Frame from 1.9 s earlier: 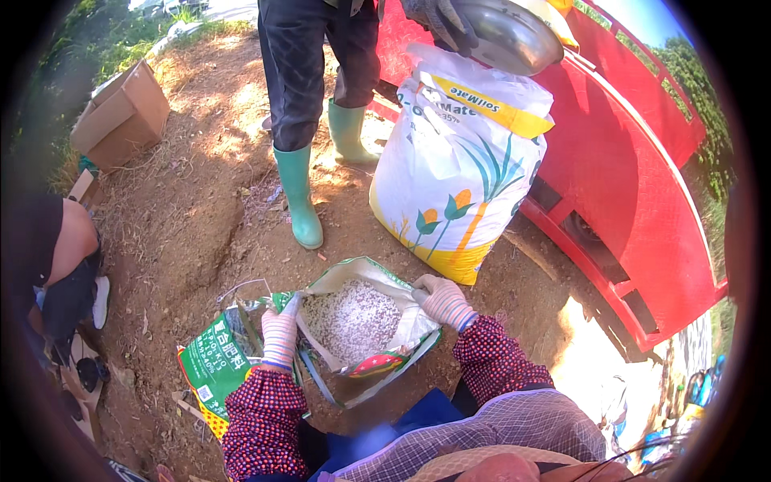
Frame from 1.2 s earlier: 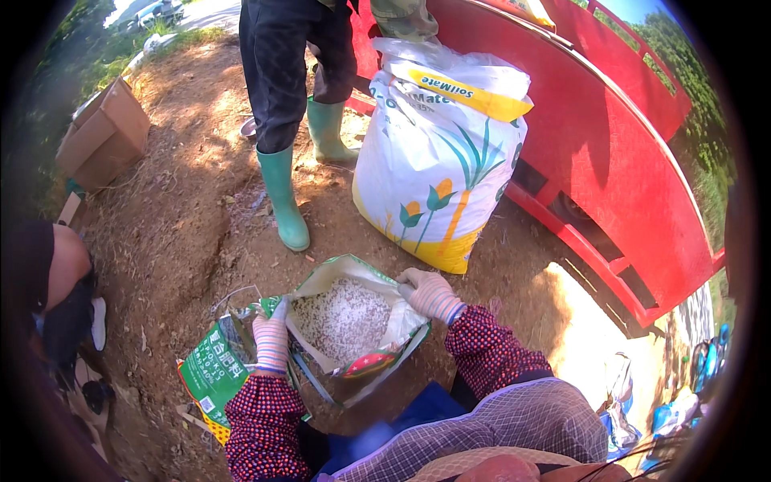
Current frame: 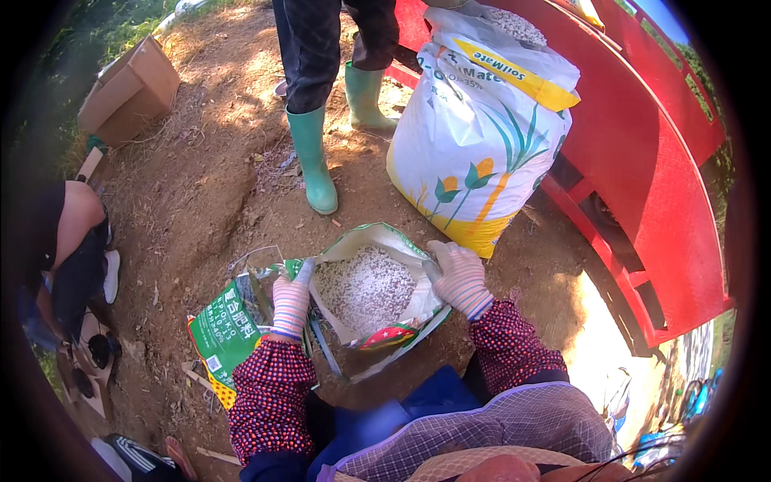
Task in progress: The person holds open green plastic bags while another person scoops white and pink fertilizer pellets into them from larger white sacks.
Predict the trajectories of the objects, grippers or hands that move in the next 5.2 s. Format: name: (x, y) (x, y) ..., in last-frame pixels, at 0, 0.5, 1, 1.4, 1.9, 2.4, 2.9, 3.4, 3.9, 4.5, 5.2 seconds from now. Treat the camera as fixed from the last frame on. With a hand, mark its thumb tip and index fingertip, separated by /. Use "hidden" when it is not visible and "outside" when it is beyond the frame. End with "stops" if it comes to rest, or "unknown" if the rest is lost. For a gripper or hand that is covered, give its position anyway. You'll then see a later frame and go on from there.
green plastic fertilizer bag with strap: (371, 295) (372, 296) (380, 303) (392, 314) (368, 300) (369, 305) (364, 302) (360, 298) (360, 299) (359, 303) (369, 341)
left hand: (305, 264)/(306, 271) (306, 263)/(307, 274) (305, 260)/(308, 271) (306, 261)/(308, 271) (309, 269)/(309, 277) (321, 288)/(320, 285) (292, 281)/(292, 280) (287, 267)/(288, 274) (290, 268)/(291, 276) (295, 267)/(295, 279) (294, 271)/(295, 282)
right hand: (420, 270)/(426, 254) (389, 353)/(388, 340) (391, 356)/(391, 346) (392, 356)/(393, 347) (416, 285)/(420, 286) (422, 280)/(418, 287) (436, 277)/(427, 285) (426, 268)/(426, 270) (411, 342)/(409, 332) (415, 349)/(416, 339) (411, 350)/(411, 340)

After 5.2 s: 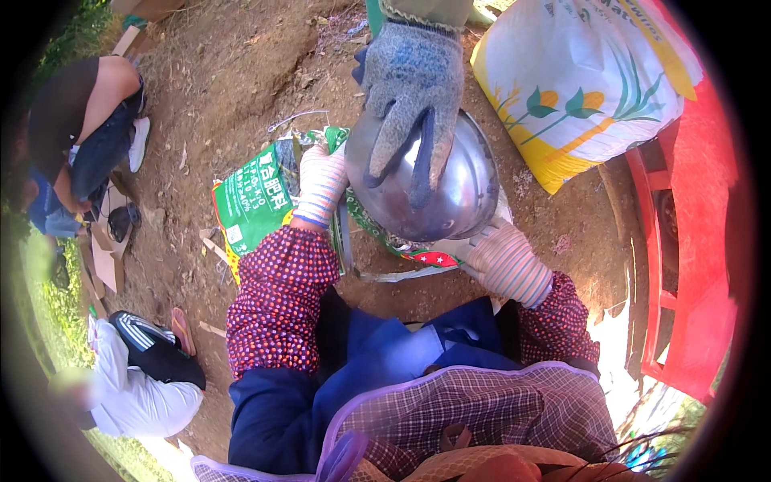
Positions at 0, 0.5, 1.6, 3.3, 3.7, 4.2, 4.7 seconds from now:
green plastic fertilizer bag with strap: (422, 241) (429, 193) (421, 189) (427, 215) (409, 192) (426, 184) (421, 174)
left hand: (355, 138)/(352, 151) (359, 141)/(354, 148) (355, 150)/(336, 138) (359, 136)/(333, 135) (364, 137)/(337, 137) (375, 137)/(350, 137) (372, 139)/(346, 141)
right hand: (463, 267)/(467, 255) (461, 261)/(462, 253) (464, 258)/(460, 245) (465, 257)/(463, 245) (465, 261)/(462, 246) (447, 199)/(450, 170) (381, 186)/(377, 165)

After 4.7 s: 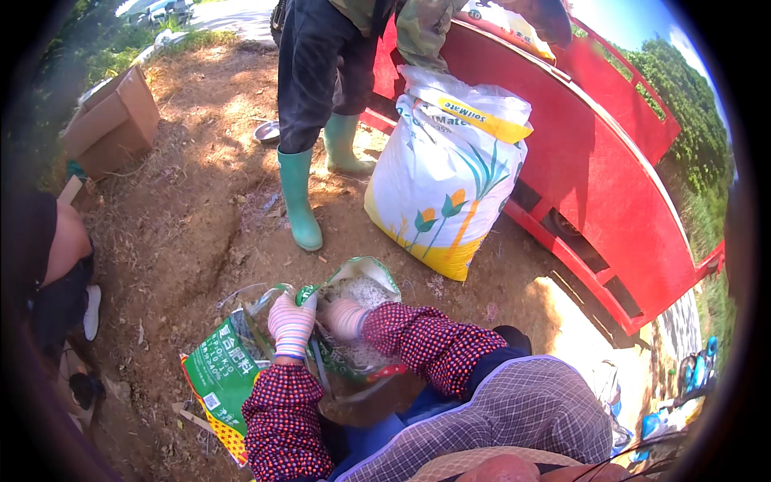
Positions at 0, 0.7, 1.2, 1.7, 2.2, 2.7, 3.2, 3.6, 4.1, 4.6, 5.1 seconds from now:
green plastic fertilizer bag with strap: (359, 307) (362, 322) (368, 319) (368, 318) (379, 327) (377, 360) (364, 324) (369, 321) (362, 329) stops
left hand: (316, 293)/(296, 300) (315, 296)/(294, 300) (314, 301)/(296, 304) (315, 298)/(296, 306) (309, 300)/(295, 306) (308, 296)/(296, 299) (309, 300)/(296, 306) (309, 304)/(303, 304) (307, 310)/(300, 311) (301, 305)/(291, 304) (303, 304)/(296, 303)
right hand: (331, 328)/(322, 314) (398, 340)/(398, 334) (412, 351)/(416, 346) (418, 357)/(421, 349) (419, 355)/(421, 348) (418, 354)/(421, 347) (404, 317)/(404, 298) (408, 296)/(404, 296) (399, 307)/(396, 308) (398, 306)/(395, 306) (400, 313)/(394, 308)

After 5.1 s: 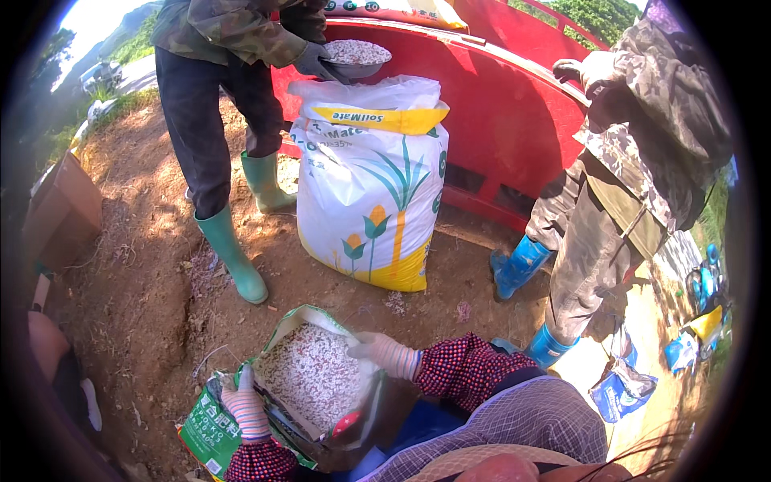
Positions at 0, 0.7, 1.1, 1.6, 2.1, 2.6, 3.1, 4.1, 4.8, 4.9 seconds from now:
green plastic fertilizer bag with strap: (316, 376) (348, 360) (371, 374) (365, 415) (353, 359) (340, 367) (322, 377) (174, 452) stops
green plastic fertilizer bag with strap: (213, 431) (213, 431) (213, 431) (213, 431) (213, 431) (182, 472) outside outside hidden hidden
left hand: (249, 365)/(244, 364) (252, 360)/(250, 365) (249, 360)/(250, 363) (249, 370)/(249, 371) (291, 410)/(290, 401) (284, 465)/(304, 456) unknown
right hand: (349, 352)/(346, 345) (368, 336)/(360, 332) (366, 336)/(357, 334) (366, 339)/(354, 339) (348, 339)/(352, 330) (274, 363)/(282, 371) (337, 371)/(368, 369) unknown

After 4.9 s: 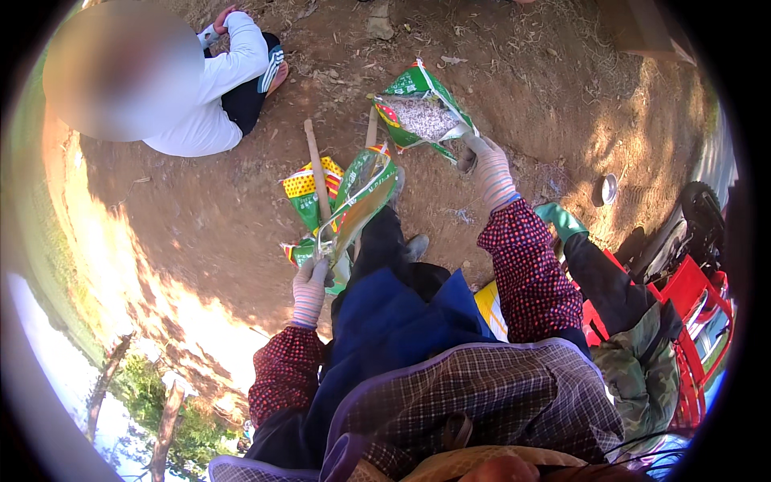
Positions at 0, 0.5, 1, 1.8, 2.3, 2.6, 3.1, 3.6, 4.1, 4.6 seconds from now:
green plastic fertilizer bag with strap: (361, 196) (394, 211) (414, 268) (473, 295) (486, 301) (469, 290) (476, 291) (486, 247) (478, 257) (480, 258)
left hand: (323, 260)/(328, 265) (400, 299)/(403, 293) (435, 407)/(449, 399) (467, 397)/(466, 386) (480, 294)/(487, 279) (484, 269)/(492, 242) (517, 273)/(509, 264) (514, 247)/(511, 215) (509, 242)/(516, 232) (504, 244)/(511, 237)
right hand: (469, 137)/(463, 144) (462, 218)/(486, 193) (463, 252)/(468, 232) (489, 296)/(483, 287) (479, 338)/(482, 331) (471, 352)/(479, 344) (460, 340)/(464, 341) (475, 300)/(475, 296) (486, 298)/(492, 295) (491, 298)/(498, 294)

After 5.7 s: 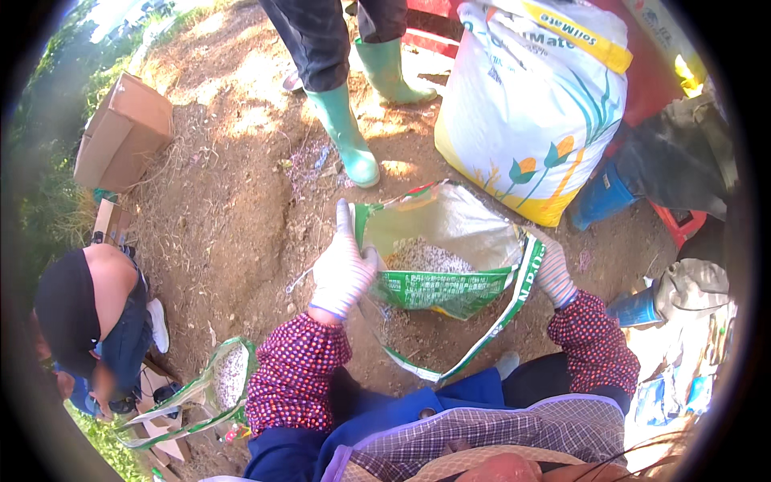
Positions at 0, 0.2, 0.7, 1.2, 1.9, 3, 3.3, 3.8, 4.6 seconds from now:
green plastic fertilizer bag with strap: (436, 253) (431, 254) (434, 251) (434, 255) (435, 252) (446, 278) (438, 278) (428, 256) (426, 248)
left hand: (372, 248)/(342, 202) (366, 238)/(342, 182) (361, 219)/(355, 199) (365, 237)/(358, 218) (371, 227)/(366, 216) (370, 227)/(355, 231) (363, 225)/(353, 229) (361, 225)/(354, 224) (354, 218)/(339, 214)
right hand: (526, 245)/(517, 230) (512, 239)/(509, 221) (521, 237)/(515, 231) (517, 244)/(518, 237) (523, 218)/(514, 209) (525, 228)/(517, 217) (525, 225)/(515, 217) (512, 226)/(503, 220) (516, 222)/(507, 217)

